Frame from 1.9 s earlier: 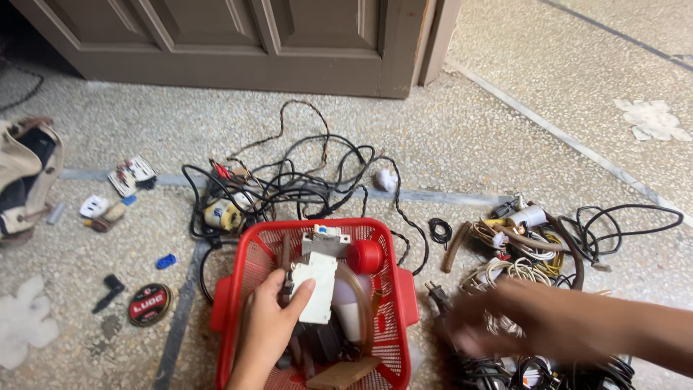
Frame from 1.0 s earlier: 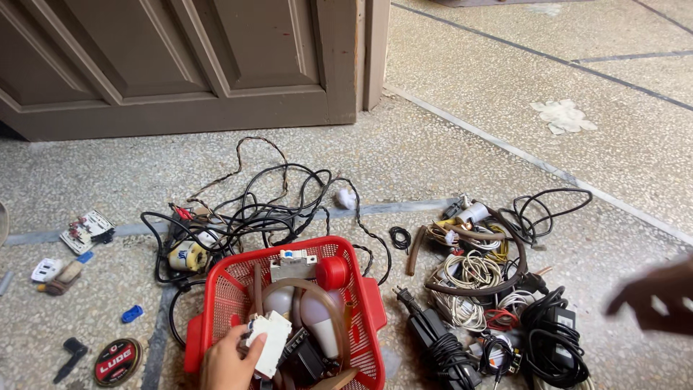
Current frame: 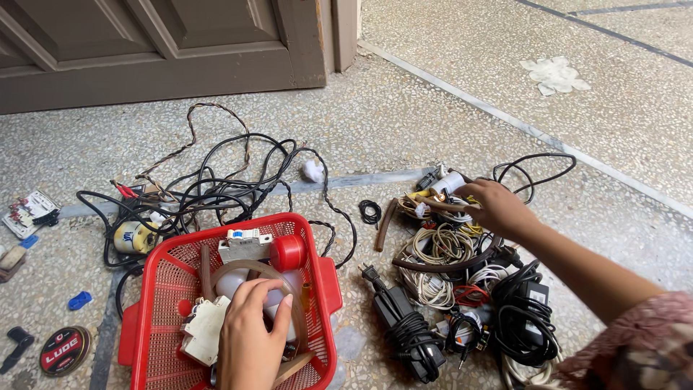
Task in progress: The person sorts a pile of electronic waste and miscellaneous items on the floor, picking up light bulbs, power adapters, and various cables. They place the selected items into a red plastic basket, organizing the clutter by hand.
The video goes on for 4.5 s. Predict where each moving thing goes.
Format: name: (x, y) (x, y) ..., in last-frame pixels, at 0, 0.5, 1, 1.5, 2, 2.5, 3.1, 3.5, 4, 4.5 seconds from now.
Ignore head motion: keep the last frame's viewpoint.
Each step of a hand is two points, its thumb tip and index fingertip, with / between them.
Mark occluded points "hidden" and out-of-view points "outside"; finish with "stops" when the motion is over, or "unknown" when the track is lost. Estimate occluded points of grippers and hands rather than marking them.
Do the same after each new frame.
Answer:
long dark curved hose: (476, 260) (476, 260) (476, 260) (480, 230) (333, 308) (284, 296) (283, 284) (303, 258) (296, 257) (296, 257)
translucent brown tube piece: (444, 205) (354, 240) (236, 284) (247, 293) hidden hidden hidden hidden hidden hidden
small dark gray connector: (429, 179) (429, 179) (429, 179) (429, 179) (429, 179) (429, 179) (429, 179) (429, 179) (429, 179) (346, 137)
left hand: (285, 297)/(275, 285) (310, 302)/(288, 265) (223, 308)/(215, 304) (281, 323)/(274, 323) (267, 327)/(266, 309) (225, 345)/(245, 332) (261, 302)/(258, 272) (279, 228)/(282, 213) (263, 258)/(258, 242) (218, 283)/(213, 269)
right hand: (465, 210)/(457, 194) (388, 246)/(376, 237) (388, 263)/(379, 244) (446, 266)/(436, 246) (366, 274)/(354, 267) (323, 325)/(291, 316) (357, 292)/(324, 292) (418, 181)/(408, 177) (394, 151)/(396, 143) (368, 151)/(356, 147)

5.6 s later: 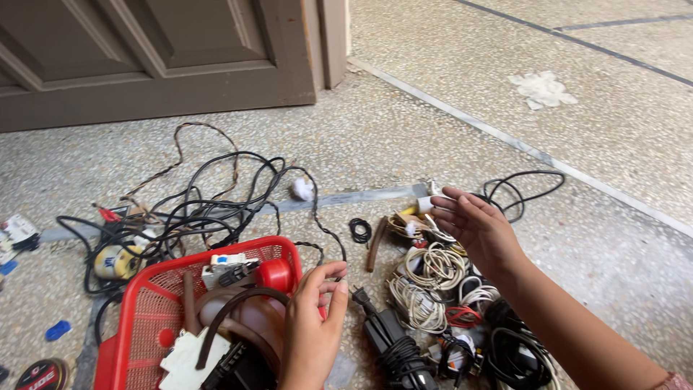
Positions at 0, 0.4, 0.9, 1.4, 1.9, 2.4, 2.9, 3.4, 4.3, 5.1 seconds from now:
white plastic cylinder: (429, 204) (429, 204) (429, 204) (429, 204) (428, 197) (352, 250) (186, 304) (178, 319) (170, 324) (170, 324)
orange-yellow battery: (409, 210) (409, 210) (409, 210) (409, 210) (409, 210) (409, 210) (409, 210) (409, 210) (421, 192) (255, 336)
left hand: (344, 286)/(341, 267) (362, 305)/(355, 283) (353, 313)/(347, 290) (341, 319)/(336, 296) (327, 322)/(324, 298) (304, 311)/(300, 284) (163, 313)/(165, 299) (191, 321)/(173, 305) (343, 321)/(339, 298) (257, 343)/(249, 333)
right hand: (463, 199)/(445, 190) (467, 218)/(458, 211) (435, 232)/(438, 227) (441, 210)/(442, 209) (437, 208)/(431, 192) (363, 273)/(349, 236) (328, 315)/(311, 271) (423, 208)/(419, 192) (430, 206)/(424, 199) (369, 235)/(357, 223)

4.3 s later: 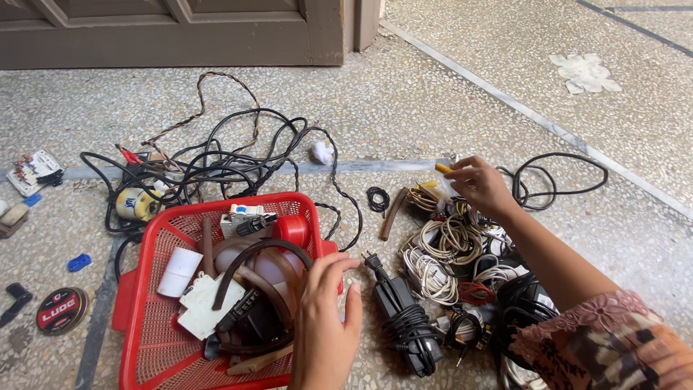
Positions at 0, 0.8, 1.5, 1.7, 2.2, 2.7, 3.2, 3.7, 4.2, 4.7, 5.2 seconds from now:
orange-yellow battery: (444, 169) (257, 295) hidden hidden hidden hidden hidden hidden hidden hidden (289, 319)
yellow battery: (428, 185) (428, 185) (428, 185) (421, 183) (385, 193) (310, 299) (293, 310) (279, 319) stops
white earbud: (455, 162) (455, 162) (455, 162) (455, 162) (455, 162) (455, 162) (455, 162) (455, 162) (435, 159) (366, 267) (270, 320)
left hand: (353, 286)/(351, 263) (264, 298)/(257, 288) (342, 278)/(341, 274) (337, 281)/(336, 275) (309, 281)/(307, 263) (306, 312)/(299, 301) (296, 303)/(285, 310) (357, 265)/(355, 252) (339, 270)/(338, 251) (357, 268)/(355, 262) (267, 288)/(254, 277)
right hand: (451, 185)/(445, 177) (387, 205)/(376, 192) (440, 193)/(431, 186) (445, 200)/(431, 186) (403, 188)/(400, 179) (325, 295)/(317, 286) (459, 173)/(451, 168) (447, 182)/(447, 166) (438, 172)/(428, 171) (411, 287)/(386, 278) (429, 217)/(432, 211)

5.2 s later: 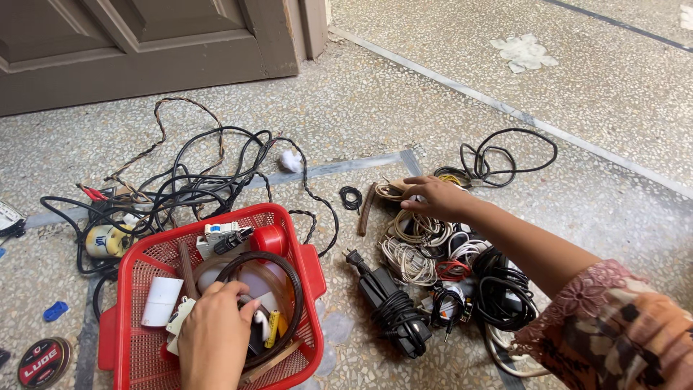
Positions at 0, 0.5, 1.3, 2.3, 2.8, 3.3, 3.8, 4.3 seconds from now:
short brown tube piece: (366, 209) (366, 209) (366, 209) (361, 209) (205, 314) (191, 378) stops
tan cardboard piece: (398, 185) (401, 182) (257, 287) (231, 342) stops
left hand: (256, 301)/(241, 293) (249, 296)/(236, 292) (210, 260)/(198, 257) (232, 256)/(225, 253) (203, 284)/(191, 280) (238, 284)/(223, 277) (338, 295)/(319, 283) (410, 329)/(390, 305)
right hand: (402, 208)/(405, 201) (395, 200)/(400, 187) (265, 303)/(292, 304) (364, 218)/(367, 210) (260, 331)/(250, 312) (359, 268)/(364, 243) (463, 291)/(463, 274) (450, 325)/(448, 292)

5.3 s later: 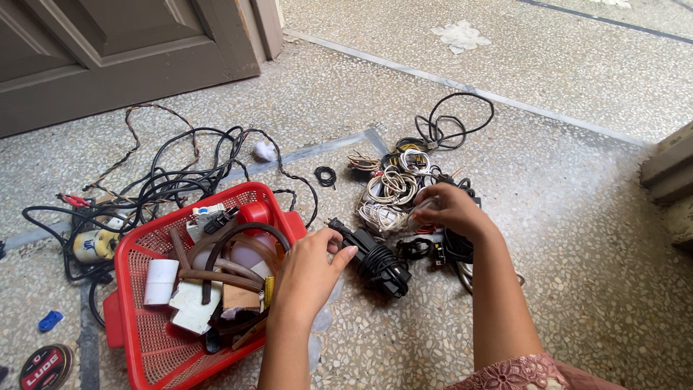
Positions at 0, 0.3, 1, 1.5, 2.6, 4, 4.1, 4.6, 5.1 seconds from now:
white charger with orange band: (427, 208) (416, 184) (251, 251) (247, 281) (264, 271) stops
small black plug: hidden hidden hidden hidden hidden (443, 184) (443, 184) (406, 182) (365, 181)
left hand: (354, 249)/(340, 241) (316, 242)/(303, 236) (229, 266)/(227, 257) (229, 286)/(223, 281) (270, 259)/(264, 251) (297, 248)/(286, 245) stops
right hand: (415, 214)/(416, 207) (422, 165)/(422, 163) (269, 224)/(265, 234) (253, 264)/(266, 252) (341, 200)/(338, 197) (372, 222)/(370, 205) (371, 216)/(367, 206) (404, 159)/(406, 148) (419, 175)/(407, 165)

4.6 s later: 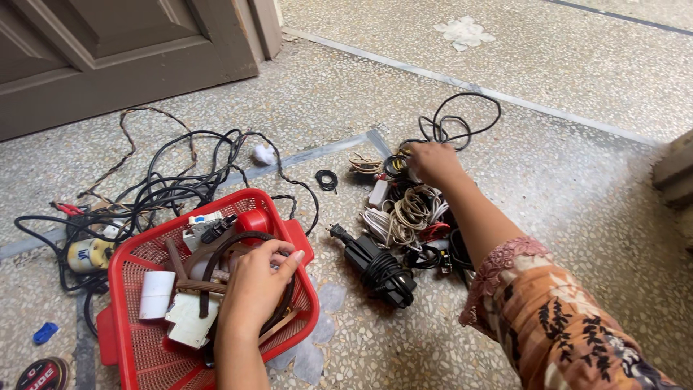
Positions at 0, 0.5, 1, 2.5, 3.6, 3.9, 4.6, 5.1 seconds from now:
white circuit breaker: (191, 319) (191, 319) (191, 319) (191, 319) (191, 319) (191, 319) (177, 342) (196, 333)
red plastic basket: (209, 295) (209, 295) (209, 295) (209, 295) (209, 295) (209, 295) (219, 307) (239, 305)
long dark curved hose: (263, 236) (263, 236) (263, 236) (263, 236) (263, 236) (263, 236) (264, 257) (280, 256)
small dark gray connector: (218, 230) (218, 230) (218, 230) (218, 230) (218, 230) (218, 230) (214, 240) (217, 246)
white plastic cylinder: (156, 295) (156, 295) (156, 295) (156, 295) (156, 295) (156, 295) (153, 304) (158, 308)
yellow battery: (262, 320) (262, 320) (262, 320) (262, 320) (262, 320) (262, 320) (267, 321) (277, 331)
white charger with orange band: (262, 284) (262, 284) (262, 284) (262, 284) (262, 284) (262, 284) (261, 290) (283, 284)
small black plug: (410, 187) (367, 187) (319, 186) hidden (231, 285) (231, 285) (229, 289) hidden
small white cable coil: (417, 168) (423, 170) (430, 173) (430, 177) (432, 183) (432, 183) (432, 183) hidden
left hand: (299, 255)/(291, 252) (299, 254)/(290, 253) (254, 260)/(248, 258) (259, 259)/(252, 262) (216, 266)/(198, 264) (143, 313)/(91, 315) (115, 361)/(111, 372) outside
right hand: (407, 161)/(408, 150) (422, 178)/(410, 167) (319, 202)/(322, 179) (426, 187)/(438, 179) (361, 224)/(371, 220) (304, 244)/(315, 236) (257, 235)/(268, 207) (190, 295)/(194, 268)

